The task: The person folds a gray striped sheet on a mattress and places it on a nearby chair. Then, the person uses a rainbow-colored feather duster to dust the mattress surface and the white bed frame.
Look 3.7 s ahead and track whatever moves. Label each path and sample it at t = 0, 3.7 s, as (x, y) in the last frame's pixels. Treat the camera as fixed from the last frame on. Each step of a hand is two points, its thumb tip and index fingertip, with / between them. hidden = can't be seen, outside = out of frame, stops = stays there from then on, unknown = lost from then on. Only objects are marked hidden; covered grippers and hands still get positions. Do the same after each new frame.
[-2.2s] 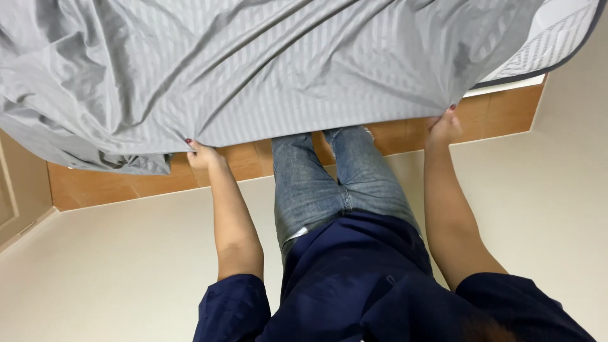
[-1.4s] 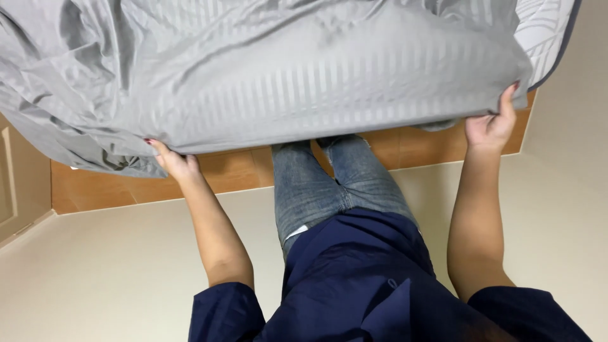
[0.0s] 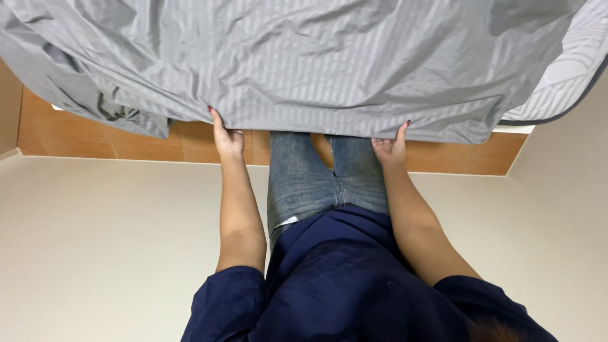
gray striped sheet: (285, 66) (144, 4)
left hand: (209, 110)/(213, 104) outside
right hand: (407, 122)/(389, 120) outside

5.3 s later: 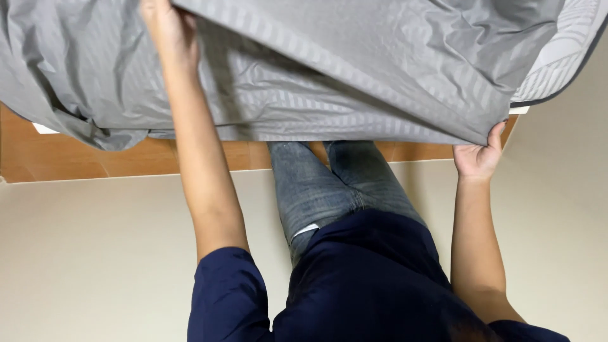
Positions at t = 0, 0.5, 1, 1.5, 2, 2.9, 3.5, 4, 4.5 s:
gray striped sheet: (295, 66) (288, 77) (299, 89) (300, 86) (293, 99) (255, 92) (269, 118) (303, 115) (225, 110)
left hand: outside (210, 130)/(218, 119) (258, 124)/(262, 123) (243, 146)/(250, 142) (222, 147)/(235, 157) (210, 129)/(225, 120) (144, 86)/(158, 81) (138, 46)/(166, 48) outside
right hand: (503, 123)/(489, 106) (501, 121)/(486, 107) (512, 123)/(491, 109) (506, 128)/(483, 111) (435, 132)/(420, 128) (345, 136)/(335, 123) (472, 243)/(459, 199) (566, 275)/(556, 217) (572, 266)/(570, 193)

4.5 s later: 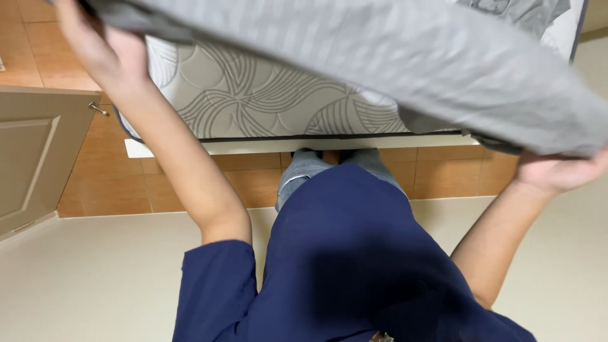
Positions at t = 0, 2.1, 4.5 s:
gray striped sheet: (371, 52) (301, 50) (323, 64)
left hand: (95, 7)/outside (34, 69)/(39, 48) (181, 27)/(168, 18)

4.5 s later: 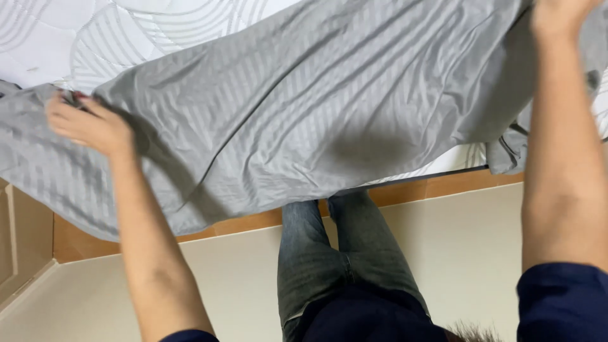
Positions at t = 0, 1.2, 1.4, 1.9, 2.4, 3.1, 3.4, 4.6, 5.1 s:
gray striped sheet: (304, 119) (305, 131) (307, 132) (308, 134) (308, 144) (340, 178) (317, 246) (235, 169) (219, 171)
left hand: (85, 104)/(61, 96) (227, 203)/(240, 207) (227, 219)/(231, 213) (237, 207)/(250, 198) (275, 197)/(290, 188) (161, 222)/(166, 201) outside (108, 212)/(128, 195) (114, 214)/(125, 198)
right hand: outside (486, 133)/(477, 144) (499, 150)/(494, 152) (476, 141)/(465, 144) (492, 157)/(484, 146) outside outside (153, 218)/(143, 204) (161, 169)/(158, 159)

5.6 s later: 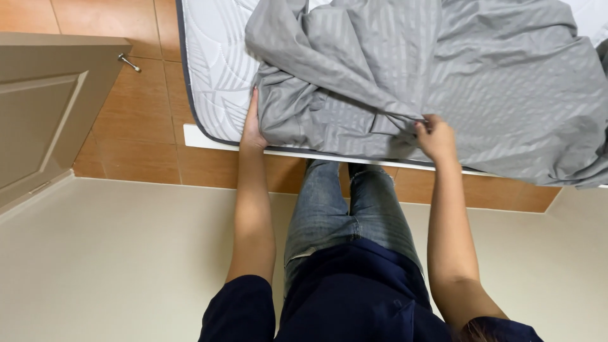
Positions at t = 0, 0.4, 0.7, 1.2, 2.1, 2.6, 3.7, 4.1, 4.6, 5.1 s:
gray striped sheet: (432, 85) (433, 89) (432, 92) (403, 91) (434, 94) (409, 108) (450, 106) (413, 120) (393, 108) (433, 109)
left hand: (248, 91)/(273, 87) (248, 86)/(248, 74) (252, 28)/(226, 19) (64, 73)/(77, 59) (187, 77)/(191, 85) (214, 142)/(218, 136) (373, 9)/outside (209, 11)/(197, 16) (361, 34)/(364, 0) (406, 74)/(397, 57)
right hand: (415, 121)/(421, 114) (371, 102)/(375, 87) (349, 137)/(352, 127) (446, 141)/(436, 148) (540, 162)/(532, 159) (508, 181)/(504, 177) (447, 147)/(445, 151) (380, 170)/(373, 166) (415, 154)/(404, 158) (408, 146)/(405, 148)

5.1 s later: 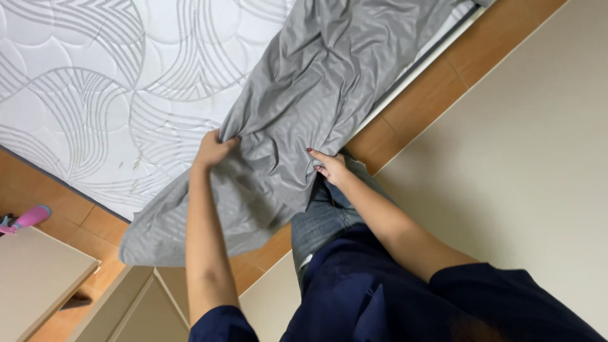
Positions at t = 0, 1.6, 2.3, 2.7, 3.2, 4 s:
gray striped sheet: (295, 119) (211, 127) (283, 72) (238, 127) hidden (273, 173)
left hand: (238, 139)/(227, 133) (71, 264)/(46, 230) (237, 174)/(251, 184) unknown
right hand: (315, 153)/(322, 149) (412, 97)/(406, 26) (365, 139)/(364, 149) unknown

